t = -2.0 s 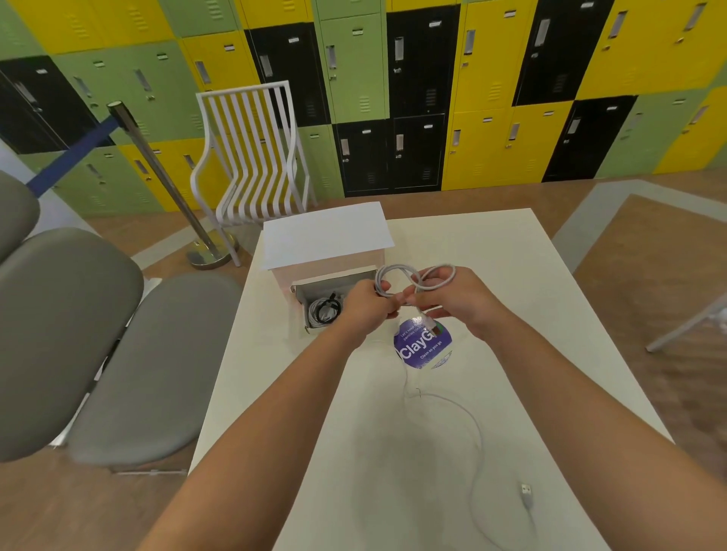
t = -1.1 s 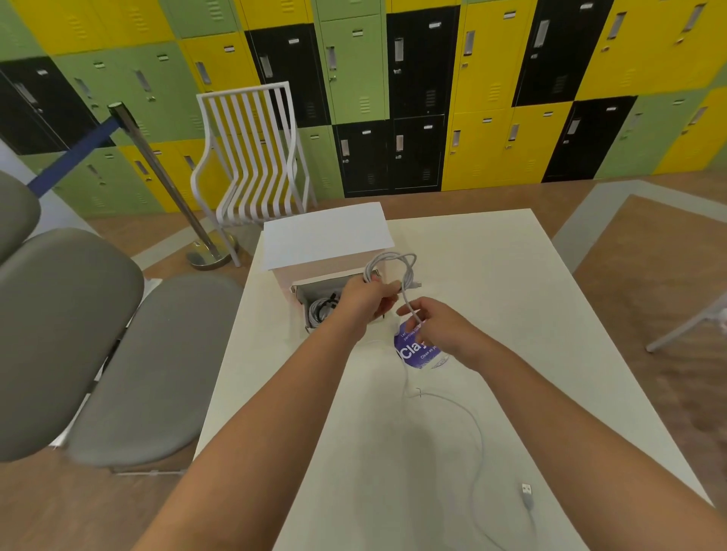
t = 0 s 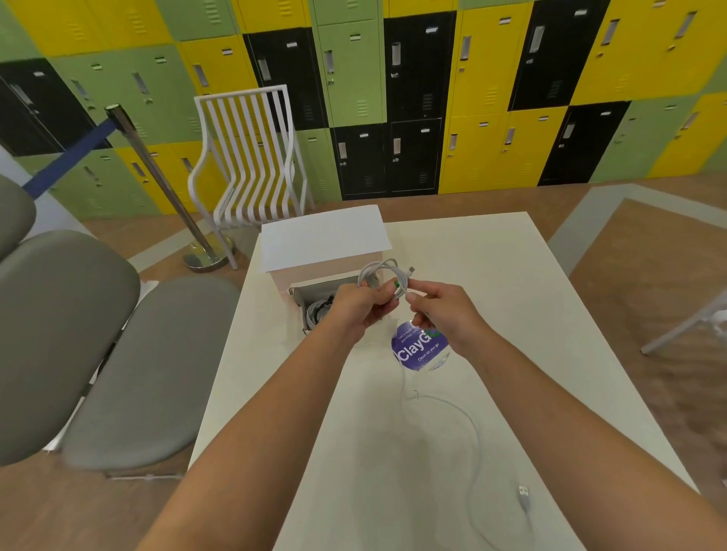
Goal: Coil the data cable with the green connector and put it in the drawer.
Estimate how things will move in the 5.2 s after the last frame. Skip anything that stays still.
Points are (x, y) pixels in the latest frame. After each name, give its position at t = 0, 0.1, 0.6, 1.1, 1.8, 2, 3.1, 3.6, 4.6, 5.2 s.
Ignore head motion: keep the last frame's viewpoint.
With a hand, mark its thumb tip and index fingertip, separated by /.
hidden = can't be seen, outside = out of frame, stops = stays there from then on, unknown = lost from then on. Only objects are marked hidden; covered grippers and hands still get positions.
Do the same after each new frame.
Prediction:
grey-white data cable with green connector: (385, 276) (384, 276) (398, 287) (400, 292) (403, 305) (391, 298) (395, 302) (395, 298) (399, 300) (395, 291)
left hand: (398, 293)/(398, 290) (396, 292)/(396, 288) (395, 260)/(401, 274) (396, 261)/(390, 288) (406, 279)/(410, 274) (389, 274)/(392, 274) (387, 281)/(394, 287) (387, 275)/(390, 280) (378, 288)/(388, 288) (384, 265)/(393, 280)
right hand: (410, 296)/(406, 282) (413, 297)/(406, 279) (413, 283)/(420, 282) (406, 281)/(408, 279) (404, 279)/(408, 278) (413, 287)/(409, 283) (430, 278)/(435, 273) (412, 296)/(404, 298) (426, 331)/(412, 308) (408, 289)/(406, 287)

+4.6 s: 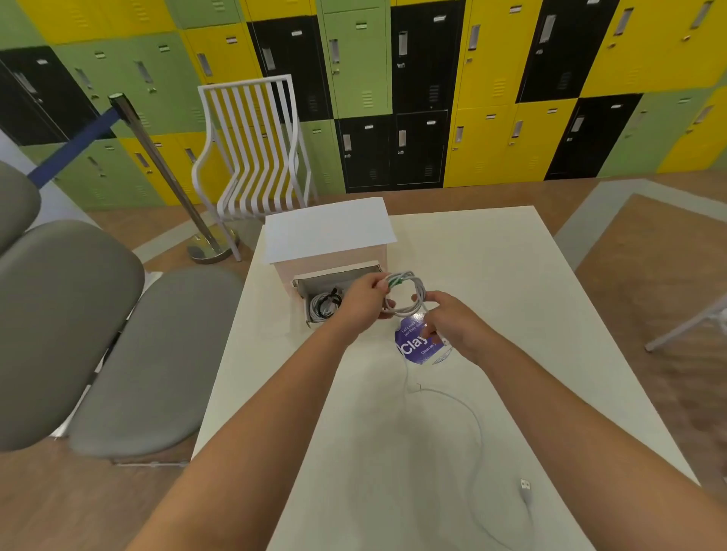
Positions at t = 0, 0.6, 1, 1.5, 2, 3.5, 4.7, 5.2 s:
grey-white data cable with green connector: (403, 293) (400, 283) (403, 278) (396, 277) (405, 279) (404, 288) (389, 291) (369, 300)
left hand: (382, 280)/(393, 281) (389, 257)/(398, 273) (383, 255)/(395, 269) (374, 267)/(386, 275) (387, 279)/(391, 275) (392, 286)/(394, 288) (378, 289)/(381, 289) (358, 299)/(352, 295)
right hand: (431, 324)/(416, 301) (412, 282)/(410, 280) (433, 294)/(413, 285) (420, 293)/(419, 291) (420, 295)/(413, 283) (400, 295)/(402, 295) (401, 283)/(402, 286) (384, 302)/(386, 297)

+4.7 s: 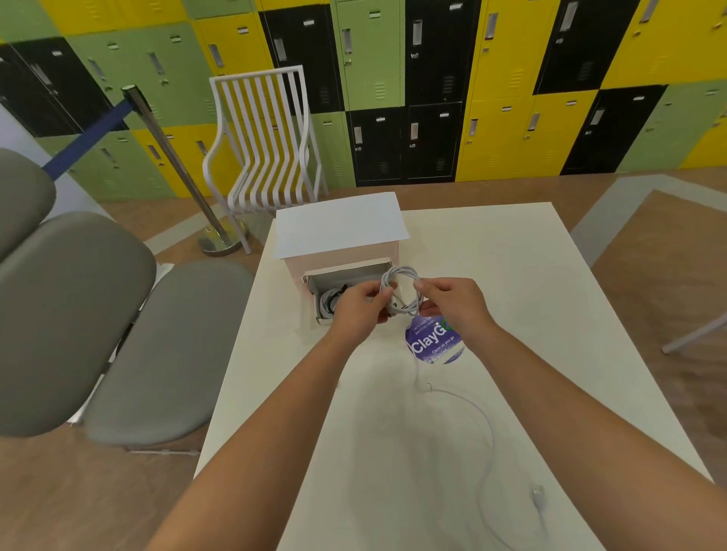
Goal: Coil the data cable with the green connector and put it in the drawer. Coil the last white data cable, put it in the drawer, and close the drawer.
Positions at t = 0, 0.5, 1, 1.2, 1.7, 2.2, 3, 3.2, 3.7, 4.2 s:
grey-white data cable with green connector: (401, 290) (380, 298) (370, 289) (375, 288) (377, 290) stops
white USB data cable: (478, 407) (478, 407) (478, 407) (478, 407) (478, 407) (478, 407) (418, 401) (424, 395) (404, 324) (466, 372)
left hand: (390, 287)/(393, 287) (370, 297)/(363, 293) (373, 293)/(359, 284) (382, 293)/(365, 286) (381, 295)/(363, 281) (364, 315)/(359, 323) (345, 375)/(340, 373) (347, 362)/(345, 365) (365, 286)/(387, 283) (375, 286)/(388, 286)
right hand: (414, 281)/(415, 284) (395, 301)/(398, 295) (372, 289)/(381, 284) (380, 287)/(384, 282) (389, 290)/(390, 289) (399, 320)/(400, 324) (407, 337)/(408, 338) (419, 325)/(418, 328) (401, 335)/(402, 336) (390, 333)/(395, 340)

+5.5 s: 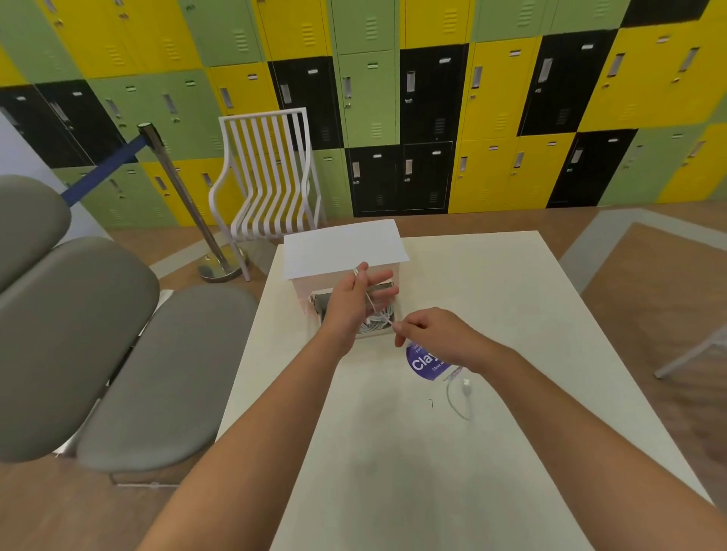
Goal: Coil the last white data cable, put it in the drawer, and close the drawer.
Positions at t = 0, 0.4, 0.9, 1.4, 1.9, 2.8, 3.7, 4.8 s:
white USB data cable: (386, 319) (402, 301) (401, 300) (385, 303) (394, 316) (407, 327) (406, 316) (409, 313)
left hand: (363, 268)/(371, 260) (383, 293)/(403, 301) (390, 291)/(422, 300) (371, 263)/(396, 256) (383, 293)/(399, 297) (400, 303)/(396, 319) (398, 291)/(401, 305) (408, 302)/(403, 304)
right hand: (392, 322)/(396, 343) (415, 290)/(413, 303) (428, 272)/(430, 275) (410, 307)/(400, 312) (407, 324)/(404, 340) (415, 298)/(419, 316) (416, 299)/(410, 313) (423, 295)/(417, 307)

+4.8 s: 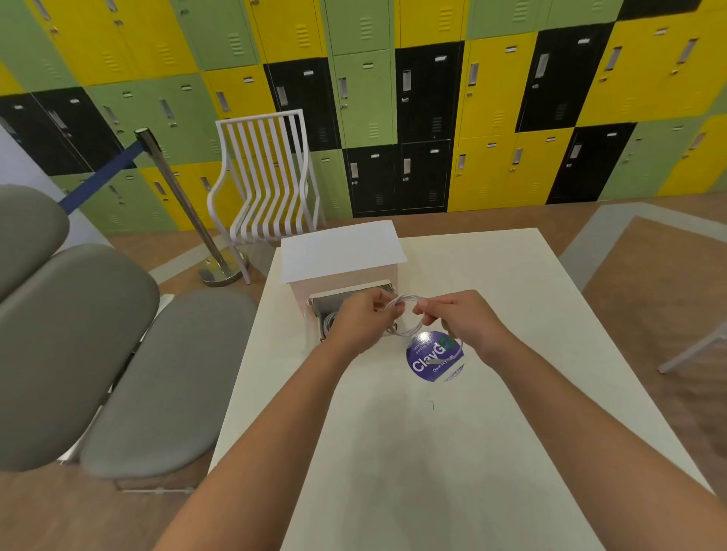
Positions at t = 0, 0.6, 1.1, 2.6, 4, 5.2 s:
white USB data cable: (407, 316) (404, 311) (405, 301) (390, 286) (406, 298) (401, 296)
left hand: (406, 304)/(401, 306) (391, 303)/(393, 297) (388, 298)/(392, 294) (369, 276)/(371, 270) (389, 299)/(386, 297) (389, 309)/(387, 304)
right hand: (421, 298)/(415, 309) (424, 291)/(416, 306) (422, 331)/(420, 331) (425, 346)/(416, 326) (426, 292)/(415, 301) (439, 292)/(435, 290)

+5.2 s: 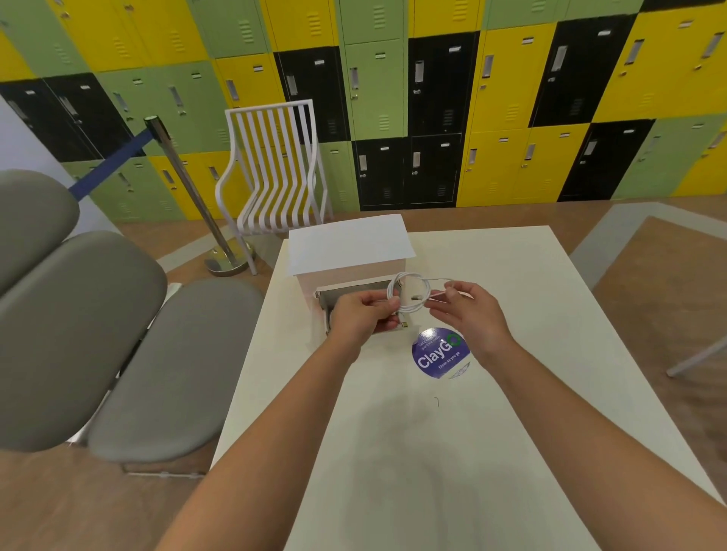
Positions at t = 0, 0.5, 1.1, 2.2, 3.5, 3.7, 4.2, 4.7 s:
white USB data cable: (410, 292) (413, 288) (413, 286) (404, 317) (409, 309) (411, 310) (420, 300) (419, 300)
left hand: (397, 304)/(395, 299) (401, 299)/(400, 297) (399, 283)/(397, 283) (420, 323)/(412, 303) (403, 290)/(406, 286) (403, 291)/(407, 289) (411, 288)/(413, 287) (405, 294)/(407, 280)
right hand: (449, 289)/(445, 287) (435, 294)/(431, 289) (421, 306)/(418, 293) (421, 303)/(424, 295) (415, 305)/(419, 290) (419, 314)/(424, 289) (430, 286)/(423, 278) (437, 285)/(435, 284)

